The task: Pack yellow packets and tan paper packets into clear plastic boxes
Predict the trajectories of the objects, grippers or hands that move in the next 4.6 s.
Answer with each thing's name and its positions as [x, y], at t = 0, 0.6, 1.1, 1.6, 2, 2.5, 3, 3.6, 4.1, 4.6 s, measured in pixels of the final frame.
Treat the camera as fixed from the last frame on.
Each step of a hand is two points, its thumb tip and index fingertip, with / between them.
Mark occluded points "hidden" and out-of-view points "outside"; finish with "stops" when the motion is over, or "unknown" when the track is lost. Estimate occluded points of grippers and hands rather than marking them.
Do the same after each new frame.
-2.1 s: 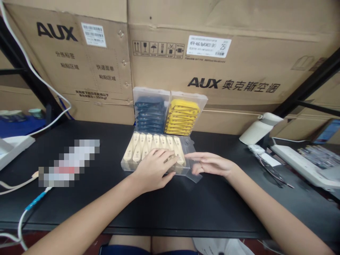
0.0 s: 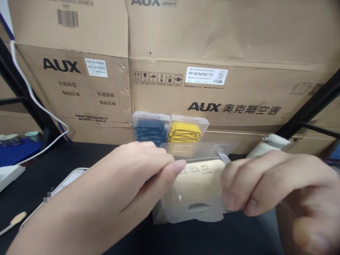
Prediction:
clear plastic box of tan packets: [191, 190] [194, 188] [196, 188] [195, 191] [194, 192] [200, 193] [202, 192] [206, 192] [210, 196] [209, 194]
tan paper packet: [199, 181] [197, 177] [193, 178] [198, 175] [195, 177] [203, 177] hidden hidden hidden hidden
right hand: [281, 236]/[247, 211] [227, 174]/[225, 177] [207, 196]/[197, 178] [208, 194]/[203, 177] [207, 184]/[201, 169] [215, 187]/[216, 174] [209, 181]/[215, 153] [230, 172]/[223, 161] [239, 184]/[236, 173] [239, 188]/[223, 170]

